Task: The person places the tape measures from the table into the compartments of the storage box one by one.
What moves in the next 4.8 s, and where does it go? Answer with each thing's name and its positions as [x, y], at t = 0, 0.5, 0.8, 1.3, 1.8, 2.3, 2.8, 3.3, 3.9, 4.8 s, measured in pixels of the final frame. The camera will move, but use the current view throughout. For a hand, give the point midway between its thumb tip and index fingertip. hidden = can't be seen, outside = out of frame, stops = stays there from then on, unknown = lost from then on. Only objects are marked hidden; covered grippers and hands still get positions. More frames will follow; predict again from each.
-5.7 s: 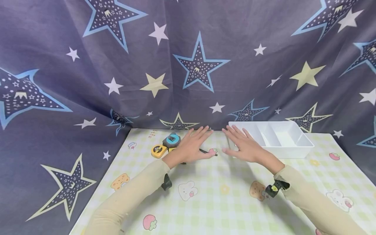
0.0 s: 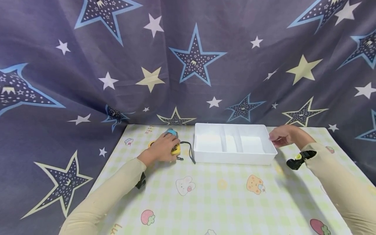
yellow tape measure with black strap: [176, 150] [176, 150] [176, 150] [176, 150] [177, 151] [178, 147] [181, 139] [183, 137] [187, 122] [204, 118]
left hand: [175, 149] [175, 150] [175, 150] [174, 151] [175, 149] [175, 145] [179, 138] [181, 135] [184, 121] [200, 119]

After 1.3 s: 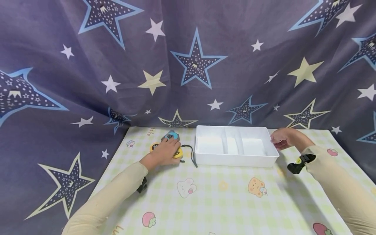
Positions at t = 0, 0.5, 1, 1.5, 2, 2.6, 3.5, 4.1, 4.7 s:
yellow tape measure with black strap: [178, 153] [178, 154] [179, 149] [182, 141] [185, 139] [188, 124] [205, 120] [211, 129] [217, 131]
left hand: [176, 153] [176, 151] [177, 148] [180, 140] [182, 137] [185, 124] [201, 122] [206, 131] [213, 131]

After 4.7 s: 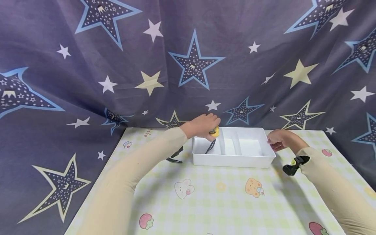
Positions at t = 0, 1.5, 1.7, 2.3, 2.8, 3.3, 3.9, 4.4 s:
yellow tape measure with black strap: [214, 132] [216, 139] [216, 139] [215, 140] stops
left hand: [210, 131] [213, 138] [213, 138] [212, 140] [212, 139] [212, 139] [209, 140] [208, 141]

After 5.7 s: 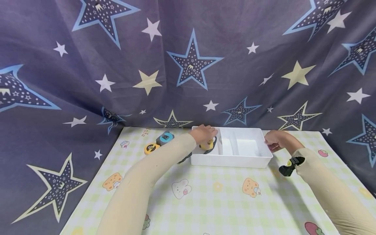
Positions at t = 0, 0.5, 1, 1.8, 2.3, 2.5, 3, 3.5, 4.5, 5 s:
left hand: [207, 140] [207, 140] [206, 139] [203, 136] [195, 129] [190, 127] [173, 128] [158, 134] [153, 145] [152, 147]

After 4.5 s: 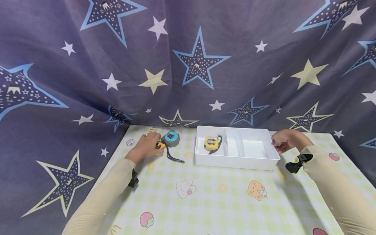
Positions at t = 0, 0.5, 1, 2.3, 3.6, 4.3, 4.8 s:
orange-yellow tape measure: [159, 146] [158, 146] [159, 146] [160, 145] [165, 140] [171, 139] [174, 138]
left hand: [158, 144] [157, 146] [157, 146] [157, 145] [162, 139] [167, 139] [170, 137]

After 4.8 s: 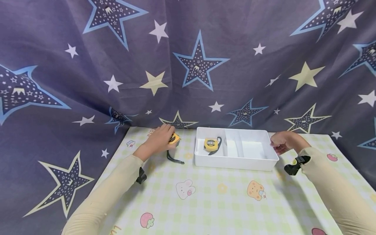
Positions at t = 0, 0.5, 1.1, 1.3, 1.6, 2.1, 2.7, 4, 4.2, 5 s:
orange-yellow tape measure: [174, 139] [176, 138] [177, 138] [179, 138] [181, 137] [189, 135] [203, 135] [230, 132] [234, 133] [241, 138]
left hand: [171, 138] [172, 138] [174, 138] [175, 138] [178, 136] [187, 135] [200, 134] [228, 131] [231, 132] [236, 137]

